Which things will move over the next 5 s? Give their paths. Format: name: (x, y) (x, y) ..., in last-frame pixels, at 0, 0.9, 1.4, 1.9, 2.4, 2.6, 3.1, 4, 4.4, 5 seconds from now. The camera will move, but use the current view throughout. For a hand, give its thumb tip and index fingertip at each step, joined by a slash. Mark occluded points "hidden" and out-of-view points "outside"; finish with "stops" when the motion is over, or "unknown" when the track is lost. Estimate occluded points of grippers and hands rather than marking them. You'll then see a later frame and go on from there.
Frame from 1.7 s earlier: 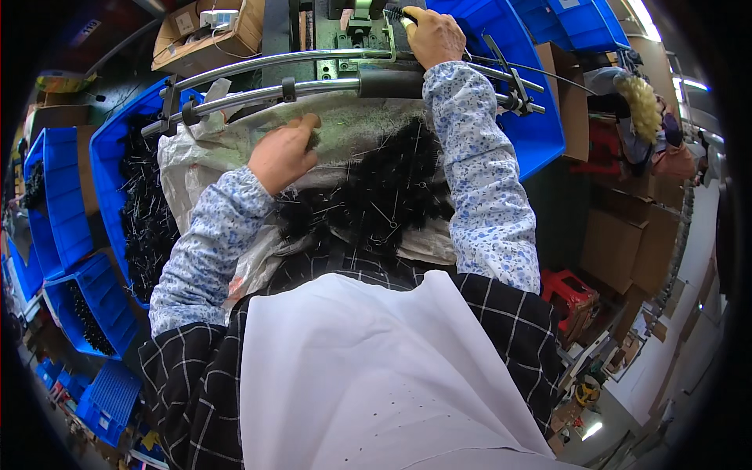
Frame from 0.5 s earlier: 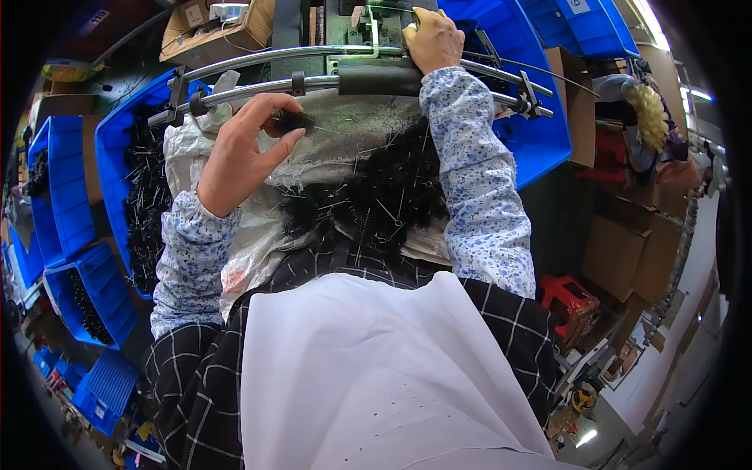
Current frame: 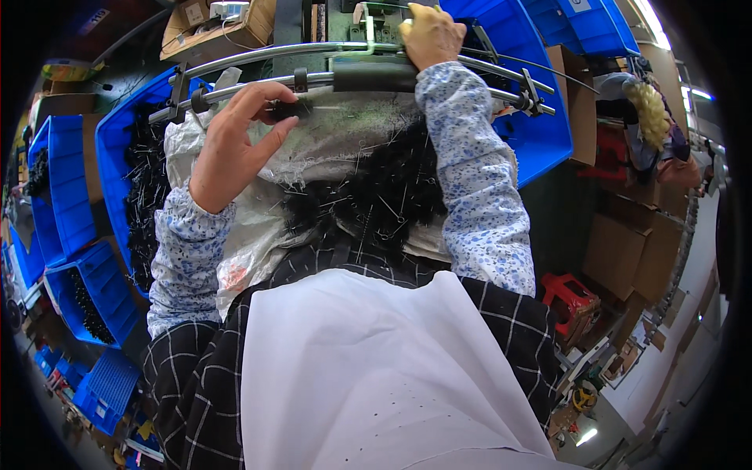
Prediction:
black wire-stem brush: (289, 110) (340, 99) (404, 12) hidden hidden hidden hidden hidden hidden hidden
black wire-stem brush: hidden hidden hidden (281, 192) (284, 158) (281, 155) (275, 140) (356, 72) (402, 9) hidden
black wire-stem brush: hidden hidden hidden hidden hidden hidden hidden hidden (317, 221) (294, 186)
sliding machine carriage with black grip: (374, 74) (399, 78) (399, 78) (399, 78) (398, 78) (368, 77) (387, 77) (400, 76) stops
left hand: (289, 123)/(291, 97) (339, 117)/(335, 84) (295, 231)/(301, 215) (283, 205)/(283, 181) (282, 176)/(283, 149) (282, 172)/(282, 145) (261, 154)/(272, 126) (327, 143)/(321, 111) (317, 236)/(325, 220) (300, 192)/(296, 173)
right hand: (409, 20)/(412, 10) (353, 114)/(348, 90) (411, 16)/(411, 9) (410, 14)/(409, 5) (420, 25)/(429, 8) (400, 20)/(405, 7) (417, 22)/(420, 8) (367, 80)/(366, 58) (407, 14)/(409, 8) (420, 21)/(431, 7)

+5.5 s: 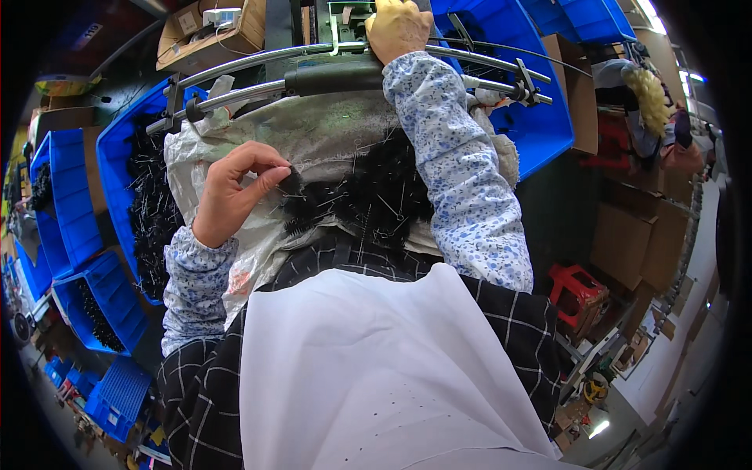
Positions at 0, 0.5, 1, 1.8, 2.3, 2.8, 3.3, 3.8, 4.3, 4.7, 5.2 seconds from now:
black wire-stem brush: (289, 181) (148, 179) hidden hidden hidden hidden hidden hidden hidden hidden hidden
pile of black brushes: (370, 194) (370, 194) (370, 194) (370, 194) (370, 194) (370, 194) (363, 186) (313, 183) (310, 162) (318, 161) (321, 172)
white woven sack: (329, 168) (329, 168) (329, 168) (329, 168) (329, 168) (352, 177) (337, 212) (340, 192) stops
sliding machine carriage with black grip: (334, 79) (409, 77) stops
left hand: (282, 174)/(281, 168) (124, 182)/(129, 175) (157, 227)/(157, 230) (204, 230)/(201, 223) (278, 239)/(262, 219) (288, 253)/(282, 243) (277, 324)/(283, 312) (272, 296)/(277, 274) (297, 223)/(321, 196) (287, 223)/(307, 194) (317, 161)/(331, 129)
right hand: (375, 12)/(377, 10) (433, 18)/(435, 8) (488, 21)/(482, 14) (524, 89)/(524, 81) (565, 75)/(567, 69) (456, 205)/(464, 172) (401, 185)/(424, 143) (328, 196)/(348, 142) (338, 172)/(341, 133) (385, 138)/(399, 120) (375, 129)/(383, 113)

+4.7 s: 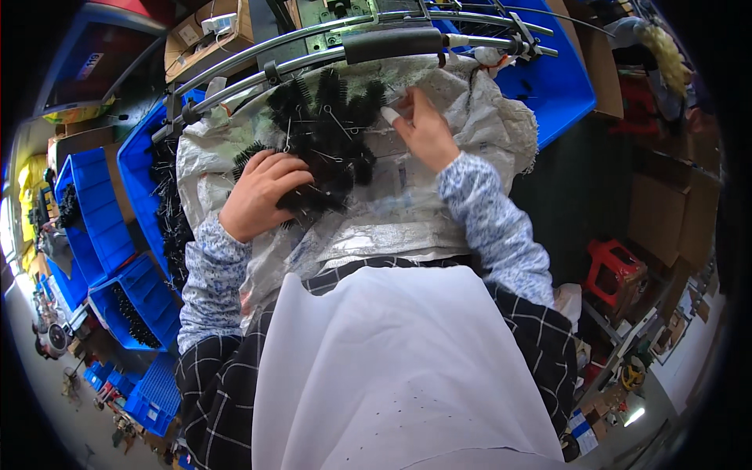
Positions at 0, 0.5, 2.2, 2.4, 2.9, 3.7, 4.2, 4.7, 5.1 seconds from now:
black wire-stem brush: hidden hidden hidden hidden hidden (303, 121) (296, 117) (311, 94) (346, 65)
pile of black brushes: (315, 143) (317, 154) (291, 173) stops
sliding machine carriage with black grip: (392, 45) (392, 45) (392, 45) (392, 45) (392, 45) (373, 48) (322, 54) (390, 45) (365, 28)
left hand: (292, 210)/(307, 178) (308, 143)/(317, 109) (384, 167)/(400, 134) (392, 178)/(399, 170) (362, 148)/(376, 134) (304, 135)/(312, 119) (298, 132)/(304, 115) (310, 112)/(321, 94) (351, 82)/(358, 67)
right hand: (386, 113)/(400, 93) (375, 105)/(384, 88) (395, 6)/outside outside outside outside outside outside (409, 13)/(400, 2)

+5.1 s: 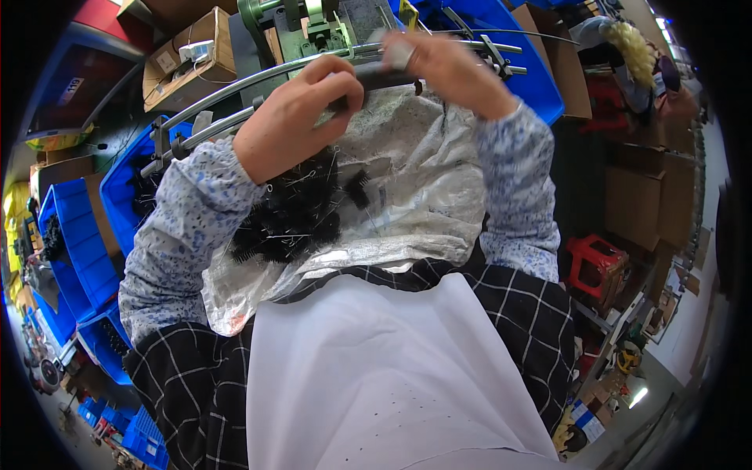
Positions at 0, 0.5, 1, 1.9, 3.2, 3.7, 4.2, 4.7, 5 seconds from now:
black wire-stem brush: (337, 102) (354, 8) (348, 10) (321, 26) hidden hidden hidden hidden hidden
black wire-stem brush: hidden hidden hidden hidden (344, 84) (360, 12) (349, 12) stops
black wire-stem brush: hidden hidden hidden hidden hidden hidden (272, 153) (255, 203) (238, 210)
sliding machine carriage with black grip: (382, 74) (382, 74) (382, 74) (305, 89) (380, 71) (380, 71) (380, 71) (380, 71) (346, 82)
left hand: (342, 118)/(348, 104) (360, 202)/(383, 180) (330, 199)/(338, 192) (351, 204)/(359, 186) (355, 99)/(356, 76) (283, 189)/(257, 161) (269, 155)/(273, 137) (263, 203)/(292, 160) (258, 194)/(277, 160)
right hand: (393, 48)/(383, 36) (373, 15)/(365, 4) (364, 15)/(358, 3) (332, 25)/(339, 18) (363, 95)/(354, 86) (372, 16)/(366, 6) (369, 13)/(356, 5) (370, 8)/outside (372, 23)/(377, 4)

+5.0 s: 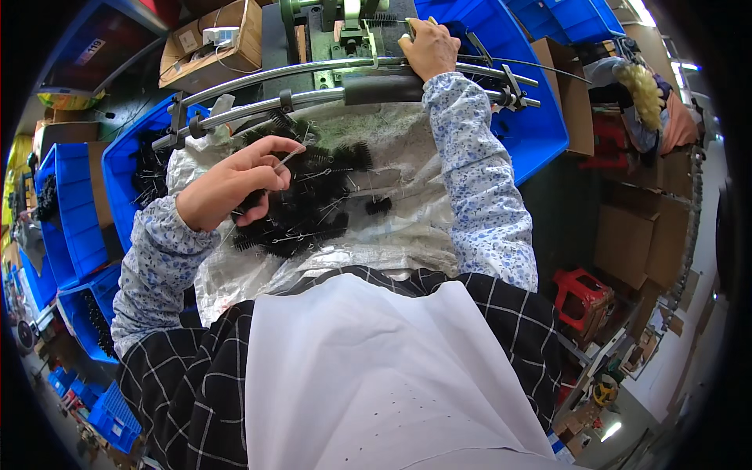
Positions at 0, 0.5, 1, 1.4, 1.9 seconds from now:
black wire-stem brush: (381, 20) (354, 27) (401, 19) hidden hidden
black wire-stem brush: (250, 197) (272, 145) (289, 108) (329, 79) (389, 22)
sliding machine carriage with black grip: (383, 89) (342, 90) (397, 87) stops
left hand: (274, 184)/(295, 154) (270, 158)/(284, 137) (294, 122)/(306, 98) (334, 91)/(346, 66) (293, 191)/(308, 162)
right hand: (400, 37)/(408, 19) (369, 37)/(377, 19) (430, 23)/(430, 19) (359, 80)/(348, 62) (400, 29)/(398, 16)

